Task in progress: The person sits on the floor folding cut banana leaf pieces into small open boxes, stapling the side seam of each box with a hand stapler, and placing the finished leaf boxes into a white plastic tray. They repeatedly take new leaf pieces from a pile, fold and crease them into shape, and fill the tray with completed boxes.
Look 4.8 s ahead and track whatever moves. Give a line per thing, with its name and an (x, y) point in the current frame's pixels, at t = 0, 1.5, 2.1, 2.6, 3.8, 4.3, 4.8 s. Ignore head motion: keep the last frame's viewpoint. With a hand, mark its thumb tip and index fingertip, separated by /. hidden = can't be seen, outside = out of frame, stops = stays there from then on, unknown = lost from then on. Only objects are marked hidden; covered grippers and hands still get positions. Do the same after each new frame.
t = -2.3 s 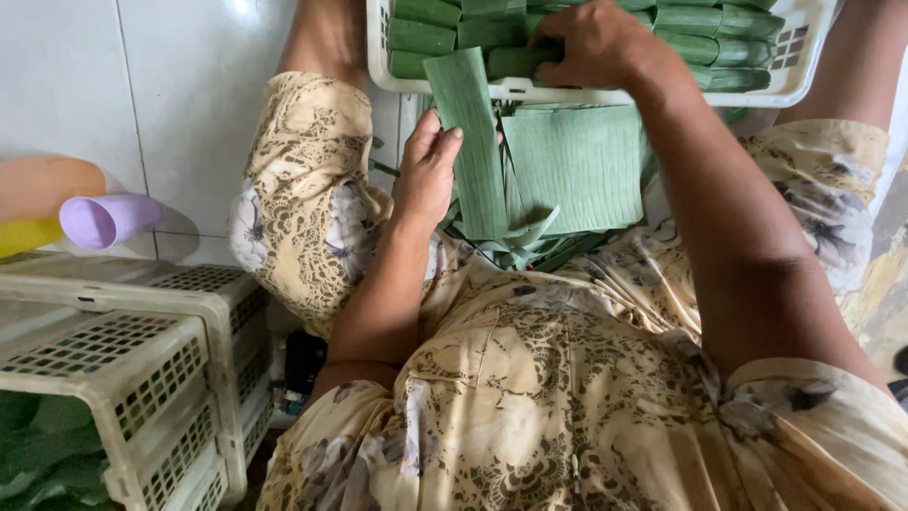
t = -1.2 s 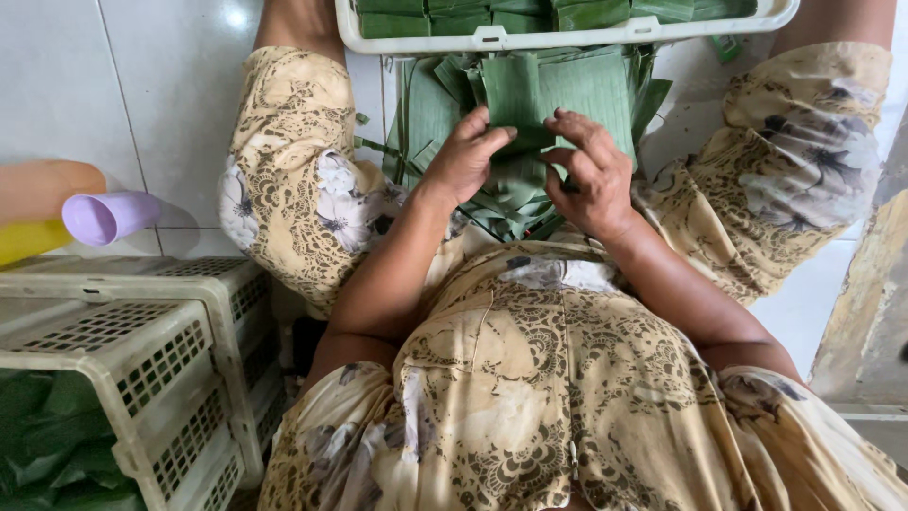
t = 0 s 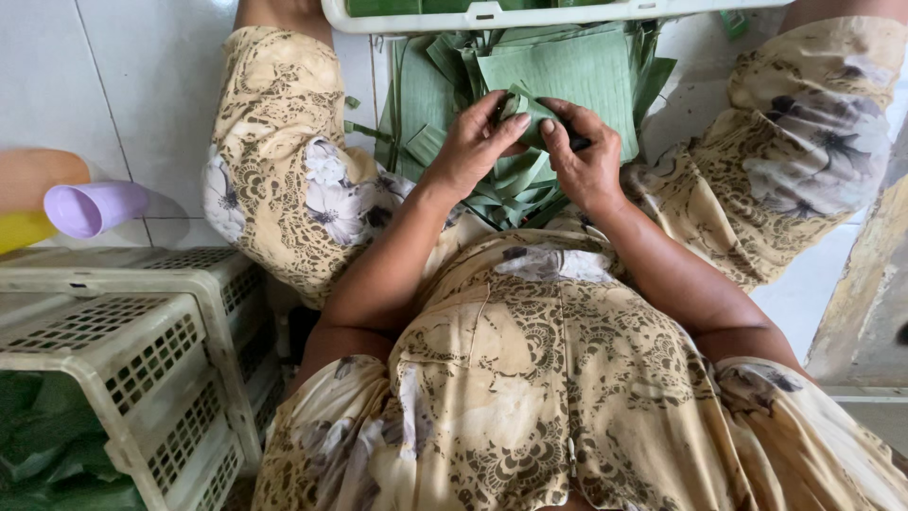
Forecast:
black and teal hand stapler: (575, 138) (586, 114) (583, 140) (559, 146) (555, 155) (570, 154) (569, 161)
narrow green banana leaf strip: (526, 116) (546, 117) (540, 116) hidden hidden hidden hidden
wide banana leaf wrapper: (565, 80) (565, 80) (528, 111) (549, 145) (543, 141) (537, 173) (540, 201)
left hand: (519, 112)/(528, 110) (476, 106)/(468, 100) (461, 113)/(476, 99) (513, 148)/(512, 120) (510, 137)/(500, 117) (520, 162)/(517, 123) (538, 184)/(530, 134)
right hand: (545, 123)/(548, 101) (552, 120)/(560, 98) (558, 120)/(561, 97) (525, 146)/(526, 134) (534, 152)/(536, 129) (541, 138)/(544, 135) (549, 142)/(541, 138)

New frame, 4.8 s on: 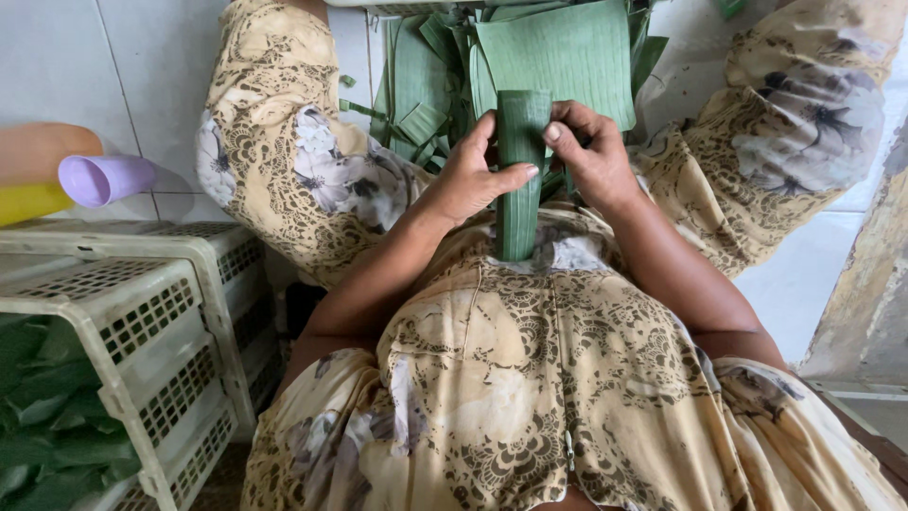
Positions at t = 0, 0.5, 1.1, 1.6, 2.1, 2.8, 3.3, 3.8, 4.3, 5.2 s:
black and teal hand stapler: (567, 148) (568, 150) (569, 154) (564, 157) (547, 203) (538, 196) (543, 186) (607, 138) (597, 168) (561, 199)
wide banana leaf wrapper: (519, 173) (518, 192) (520, 195) (518, 199) (504, 188) (484, 221) (487, 215) (517, 139) (536, 184) (521, 214)
left hand: (533, 169)/(527, 119) (509, 131)/(517, 122) (516, 145)/(504, 123) (520, 147)/(513, 146) (500, 131)/(520, 139) (518, 175)/(511, 173) (507, 163)/(508, 169) (462, 120)/(511, 107) (535, 178)/(538, 145) (515, 190)/(500, 170)
right hand: (547, 129)/(540, 125) (537, 122)/(540, 125) (532, 148)/(537, 139) (531, 148)/(537, 138) (544, 166)/(530, 159) (523, 218)/(542, 172) (527, 192)/(536, 155) (573, 153)/(590, 95) (568, 165)/(575, 145) (531, 193)/(533, 182)

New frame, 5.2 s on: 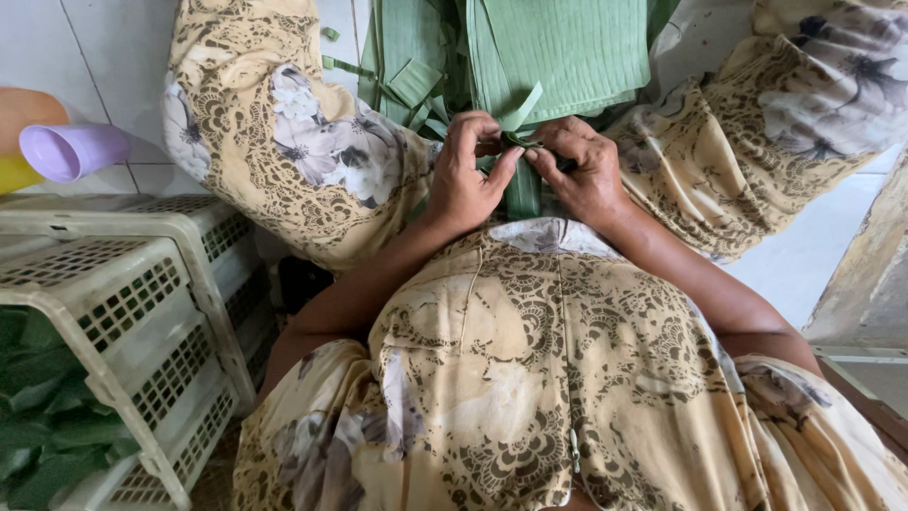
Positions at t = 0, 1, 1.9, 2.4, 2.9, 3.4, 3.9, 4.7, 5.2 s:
black and teal hand stapler: (563, 160) (568, 156) (531, 155) (580, 107) (574, 103) (570, 94) (555, 103) (574, 100) (588, 27)
wide banana leaf wrapper: (521, 177) (517, 148) (502, 164) (493, 113) hidden hidden hidden hidden hidden
pale ribbed banana leaf strip: hidden hidden hidden hidden hidden hidden hidden (432, 22) (477, 8)
left hand: (515, 152)/(498, 129) (508, 99)/(524, 113) (520, 123)/(515, 124) (476, 80)/(504, 80) outside outside outside (394, 25)/(387, 15) (494, 34)/outside
right hand: (532, 154)/(534, 143) (552, 129)/(549, 117) (518, 165)/(543, 135) (563, 114)/(570, 88) (557, 113)/(564, 88) (560, 101)/(566, 55) (534, 118)/(543, 69) (544, 83)/(555, 83) (538, 11)/(525, 13)

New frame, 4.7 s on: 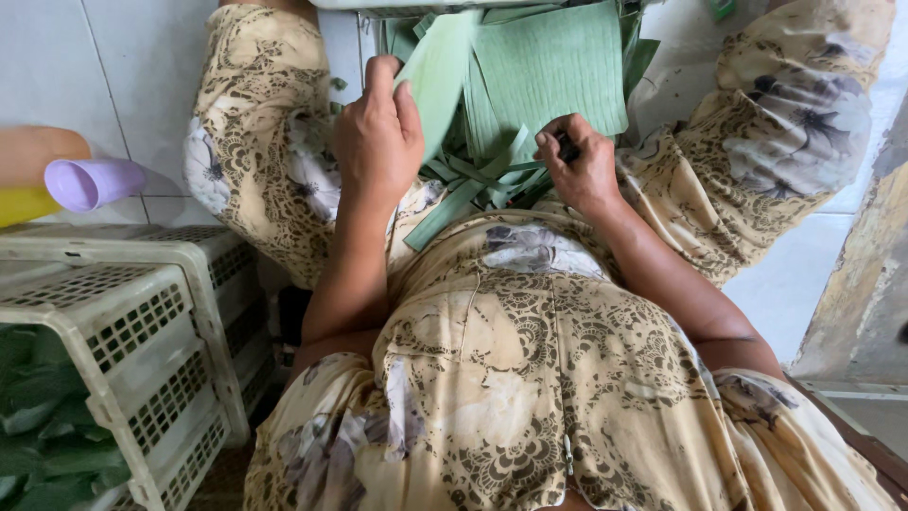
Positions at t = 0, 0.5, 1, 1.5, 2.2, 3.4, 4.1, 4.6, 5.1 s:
black and teal hand stapler: (565, 148) (575, 87) (518, 123) (546, 70) outside hidden (575, 117) (604, 91) (608, 88)
pale ribbed banana leaf strip: (437, 81) (476, 69) (440, 107) (512, 138) (520, 125) (518, 72) (528, 92) (559, 94) (571, 87)
torn ribbed banana leaf offcut: hidden (531, 36) (462, 48) (397, 59) stops
left hand: (403, 83)/(397, 75) (492, 92)/(497, 62) (448, 97)/(448, 64) (503, 111)/(505, 97) (503, 93)/(510, 95) (507, 92)/(517, 84) (522, 94)/(533, 82) (536, 96)/(527, 103) (497, 89)/(484, 89)
right hand: (537, 132)/(547, 132) (530, 73)/(519, 74) (490, 133)/(502, 97) outside outside (534, 105)/(555, 66) (544, 98)/(546, 79) (565, 99)/(572, 82) (577, 80)/(576, 80)

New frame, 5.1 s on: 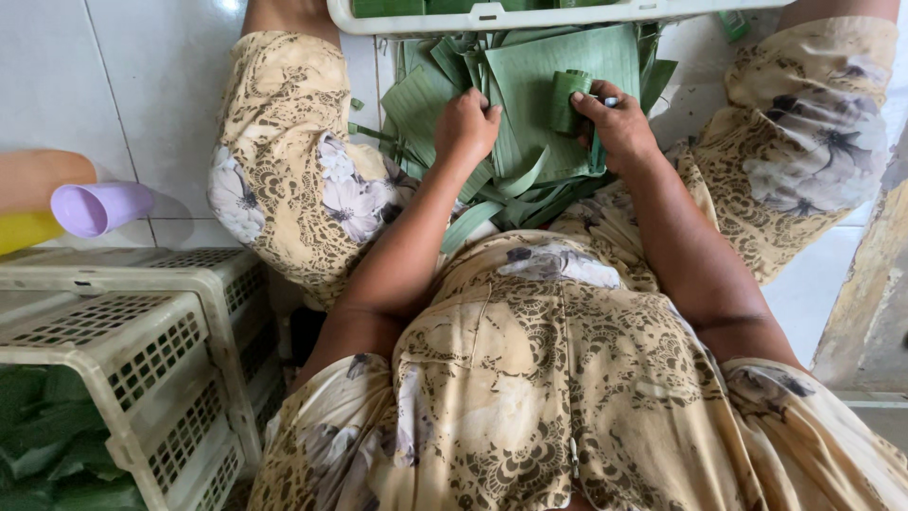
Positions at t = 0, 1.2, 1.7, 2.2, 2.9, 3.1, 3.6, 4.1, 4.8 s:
black and teal hand stapler: (606, 104) (579, 136) (571, 144) (549, 147) (568, 151) (567, 157) (565, 173) (581, 175) (590, 156)
wide banana leaf wrapper: (553, 78) (535, 140) (515, 132) (515, 138) (528, 181) (525, 187) (523, 207) (534, 207) (524, 195)
left hand: (498, 104)/(485, 105) (524, 135)/(525, 101) (520, 137)/(520, 125) (517, 134)/(521, 104) (526, 156)/(527, 133) (514, 135)/(513, 147) (504, 157)/(516, 149) (524, 146)/(531, 149) (518, 132)/(541, 148)
right hand: (577, 96)/(574, 96) (540, 133)/(550, 129) (548, 140)/(539, 126) (518, 159)/(536, 108) (535, 141)/(546, 138) (537, 135)/(540, 141) (532, 163)/(528, 151) (551, 170)/(550, 161) (564, 141)/(565, 147)

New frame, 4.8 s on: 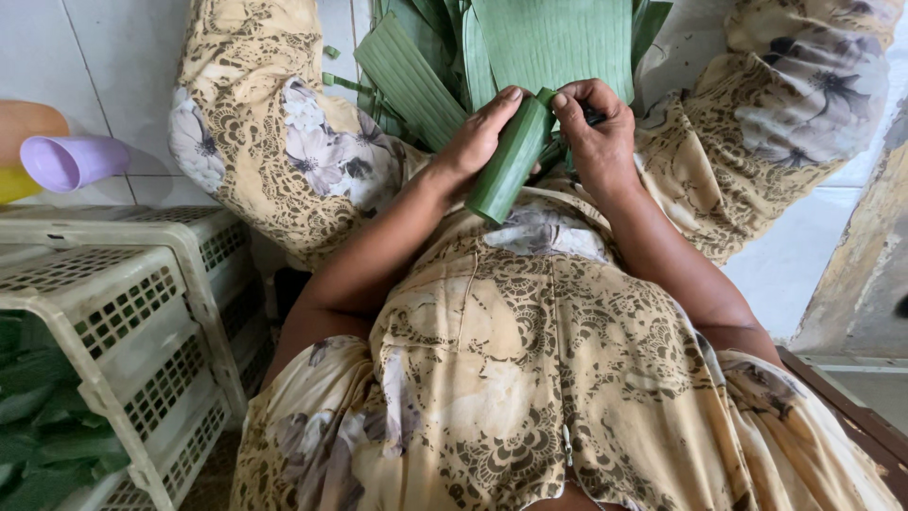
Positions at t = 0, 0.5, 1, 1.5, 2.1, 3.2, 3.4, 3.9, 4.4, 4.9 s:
black and teal hand stapler: (585, 118) (540, 160) (531, 170) (541, 140) (578, 135) (559, 161) (570, 158) (576, 156) (554, 182) (548, 155)
wide banana leaf wrapper: (512, 156) (484, 180) (478, 197) (481, 177) (521, 66) (522, 183) (526, 178) (532, 181) (519, 162) (507, 175)
left hand: (511, 92)/(535, 109) (509, 118)/(499, 133) (519, 143)/(506, 144) (509, 125)/(510, 139) (535, 104)/(520, 54) (514, 150)/(518, 140) (524, 149)/(506, 127) (537, 153)/(528, 148) (512, 112)/(525, 125) (518, 128)/(513, 128)
right hand: (558, 102)/(559, 108) (517, 176)/(533, 119) (515, 187)/(536, 150) (528, 152)/(528, 111) (558, 136)/(557, 102) (532, 162)/(538, 141) (538, 151)/(540, 140) (551, 149)/(557, 139) (550, 145)/(539, 130) (528, 176)/(537, 122)

